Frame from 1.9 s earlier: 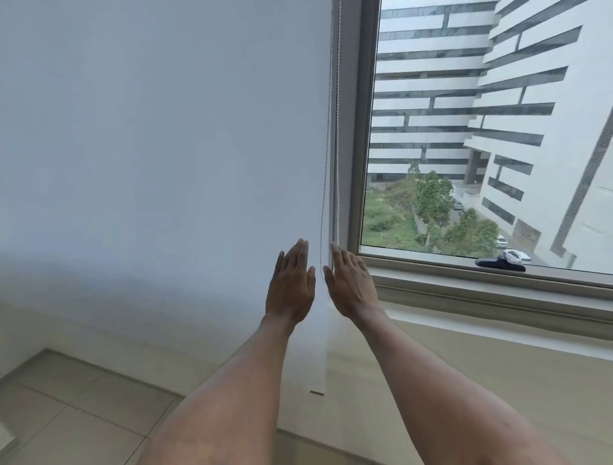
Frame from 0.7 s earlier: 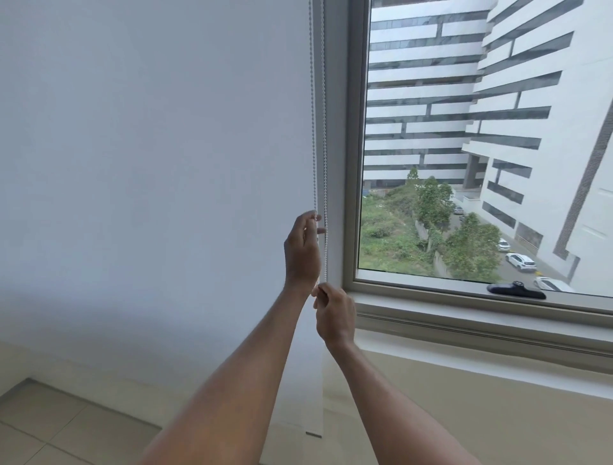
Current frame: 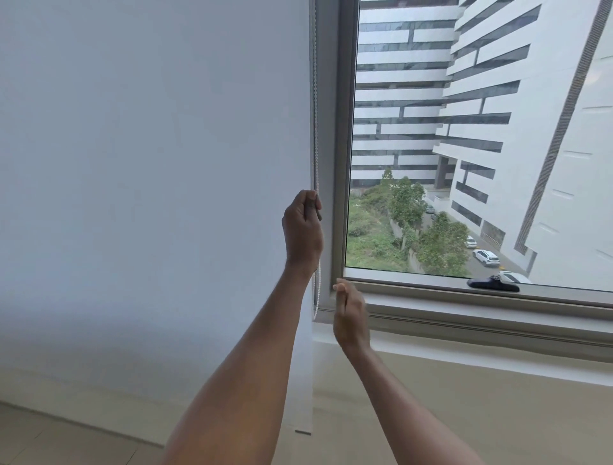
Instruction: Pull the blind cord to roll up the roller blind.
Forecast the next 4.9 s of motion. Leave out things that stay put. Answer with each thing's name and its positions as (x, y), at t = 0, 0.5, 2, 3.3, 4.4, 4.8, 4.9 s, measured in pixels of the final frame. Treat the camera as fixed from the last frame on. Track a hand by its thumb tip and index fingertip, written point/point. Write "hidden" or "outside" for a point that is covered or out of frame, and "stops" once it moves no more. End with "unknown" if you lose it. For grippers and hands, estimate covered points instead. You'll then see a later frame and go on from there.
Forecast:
white roller blind: (155, 201) (141, 198) (144, 180) (149, 162) (151, 150) (148, 143) (147, 140)
left hand: (307, 202)/(319, 215) (308, 230)/(318, 245) (311, 174)/(319, 196) (292, 224)/(306, 219) (313, 243)/(321, 261) (316, 259)/(320, 279) (317, 268)/(322, 290)
right hand: (343, 280)/(334, 280) (313, 142)/(297, 148) (316, 288)/(302, 288) (320, 259)/(312, 266) (327, 207)/(317, 194) (317, 161)/(302, 171) (317, 176)/(306, 187)

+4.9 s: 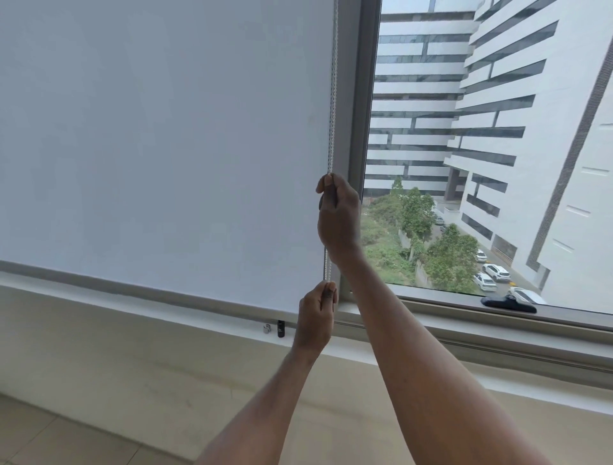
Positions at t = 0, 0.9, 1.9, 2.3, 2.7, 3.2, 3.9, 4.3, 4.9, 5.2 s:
white roller blind: (165, 146) (162, 131) (159, 109) (150, 99) (160, 89) (154, 84) (143, 63) (144, 52) (147, 43) (154, 39)
left hand: (329, 281)/(333, 303) (329, 139)/(346, 156) (326, 259)/(332, 278) (318, 280)/(333, 291) (321, 180)/(337, 179) (323, 166)/(339, 183) (321, 233)/(333, 246) (320, 264)/(338, 271) (326, 149)/(345, 156) (327, 185)/(341, 196)
right hand: (333, 188)/(321, 197) (328, 279)/(323, 288) (335, 162)/(320, 172) (331, 212)/(324, 229) (327, 248)/(319, 257) (325, 265)/(317, 272) (328, 161)/(312, 169) (330, 217)/(322, 229) (325, 240)/(321, 250) (326, 268)/(324, 278)

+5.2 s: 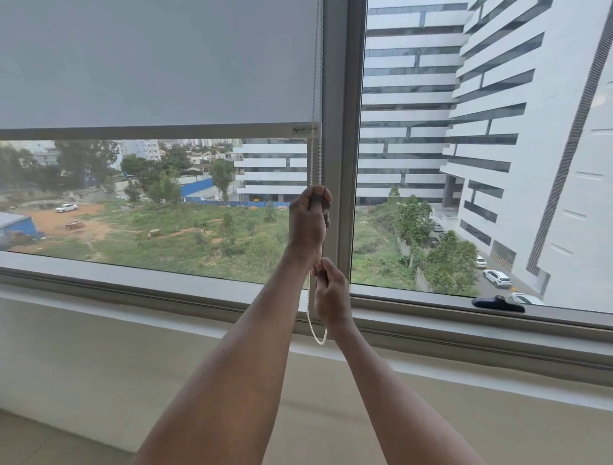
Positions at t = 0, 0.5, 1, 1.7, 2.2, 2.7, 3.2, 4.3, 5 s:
white roller blind: (161, 70) (151, 45) (146, 39) (142, 16) (142, 13) (26, 0) hidden hidden hidden
left hand: (318, 195)/(331, 204) (324, 254)/(335, 263) (318, 263)/(334, 269) (313, 153)/(329, 159) (314, 214)/(325, 219) (309, 255)/(317, 268) (300, 261)/(298, 248) (317, 164)/(326, 178) (311, 245)/(318, 263)
right hand: (320, 271)/(317, 280) (335, 219)/(322, 207) (319, 198)/(310, 210) (313, 259)/(309, 269) (321, 285)/(309, 283) (315, 164)/(303, 172) (310, 221)/(303, 233) (309, 278)/(298, 286) (315, 164)/(302, 173)

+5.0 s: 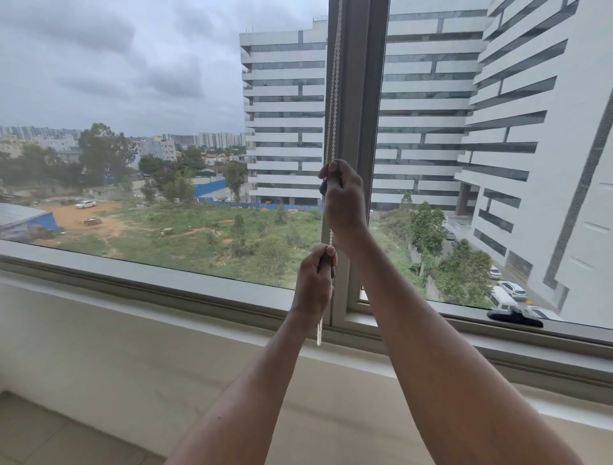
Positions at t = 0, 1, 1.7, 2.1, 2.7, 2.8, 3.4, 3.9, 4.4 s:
left hand: (327, 251)/(333, 269) (327, 154)/(347, 163) (327, 240)/(336, 255) (330, 274)/(337, 290) (320, 209)/(333, 206) (324, 184)/(337, 181) (330, 198)/(340, 213) (334, 253)/(341, 268) (319, 260)/(332, 246)
right hand: (334, 171)/(321, 179) (325, 280)/(324, 293) (344, 221)/(332, 216) (335, 188)/(327, 200) (335, 272)/(331, 282) (332, 284)/(328, 294) (325, 310)/(314, 315) (343, 179)/(329, 184) (335, 228)/(329, 240)

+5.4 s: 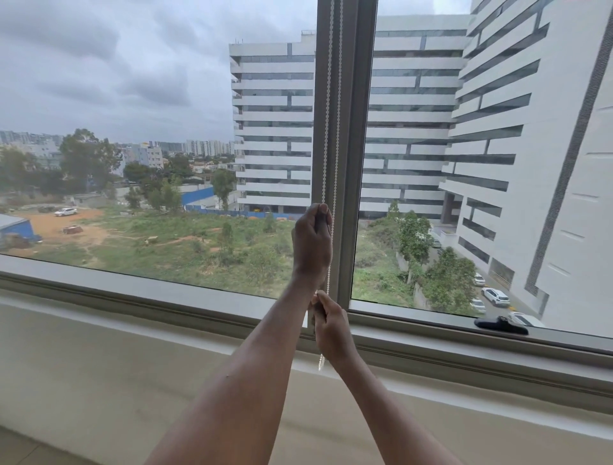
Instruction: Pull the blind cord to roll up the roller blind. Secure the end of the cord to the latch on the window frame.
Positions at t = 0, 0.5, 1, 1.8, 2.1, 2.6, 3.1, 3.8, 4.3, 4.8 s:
white beaded blind cord: (329, 184) (333, 179) (332, 182) (308, 207) (316, 233) (320, 249) (324, 252) (297, 253) (263, 256) (266, 256)
left hand: (319, 210)/(330, 227) (325, 235)/(337, 244) (300, 233)/(308, 252) (281, 268)/(291, 283) (288, 319)/(295, 333) (302, 341)/(310, 344) (319, 344)/(322, 349) (287, 335)/(292, 337) (252, 324)/(257, 326) (250, 324)/(254, 325)
right hand: (315, 302)/(307, 313) (328, 179)/(313, 183) (342, 200)/(348, 196) (315, 267)/(302, 274) (310, 312)/(300, 313) (316, 345)/(314, 346) (317, 351)/(322, 353) (288, 340)/(287, 342) (257, 353)/(258, 349) (259, 346)/(262, 349)

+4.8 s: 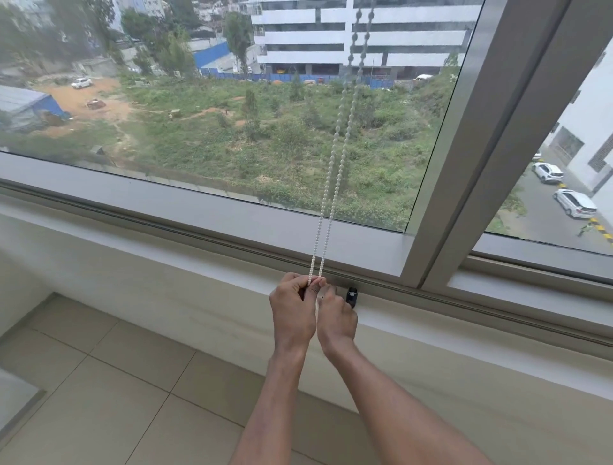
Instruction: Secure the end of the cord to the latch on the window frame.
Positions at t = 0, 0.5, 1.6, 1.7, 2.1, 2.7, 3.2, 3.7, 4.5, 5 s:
white beaded blind cord: (337, 163) (367, 174) (453, 170) (448, 169) (457, 166) (455, 167) (462, 163) (437, 164) (351, 151) (352, 156)
small metal clip: (328, 291) (361, 326) (441, 324) (440, 326) (432, 326) (419, 341) (424, 333) (413, 331) (344, 287) (341, 289)
left hand: (316, 281)/(323, 284) (358, 292)/(363, 296) (430, 326)/(433, 321) (428, 326)/(427, 323) (427, 336)/(420, 334) (418, 336)/(413, 333) (432, 331)/(434, 327) (403, 319)/(408, 329) (336, 277)/(332, 286) (333, 283)/(329, 291)
right hand: (323, 294)/(327, 296) (357, 326)/(360, 325) (433, 328)/(439, 322) (430, 328)/(436, 325) (426, 328)/(431, 325) (419, 344)/(418, 336) (422, 341)/(423, 336) (408, 340)/(422, 334) (345, 306)/(355, 292) (354, 302)/(354, 304)

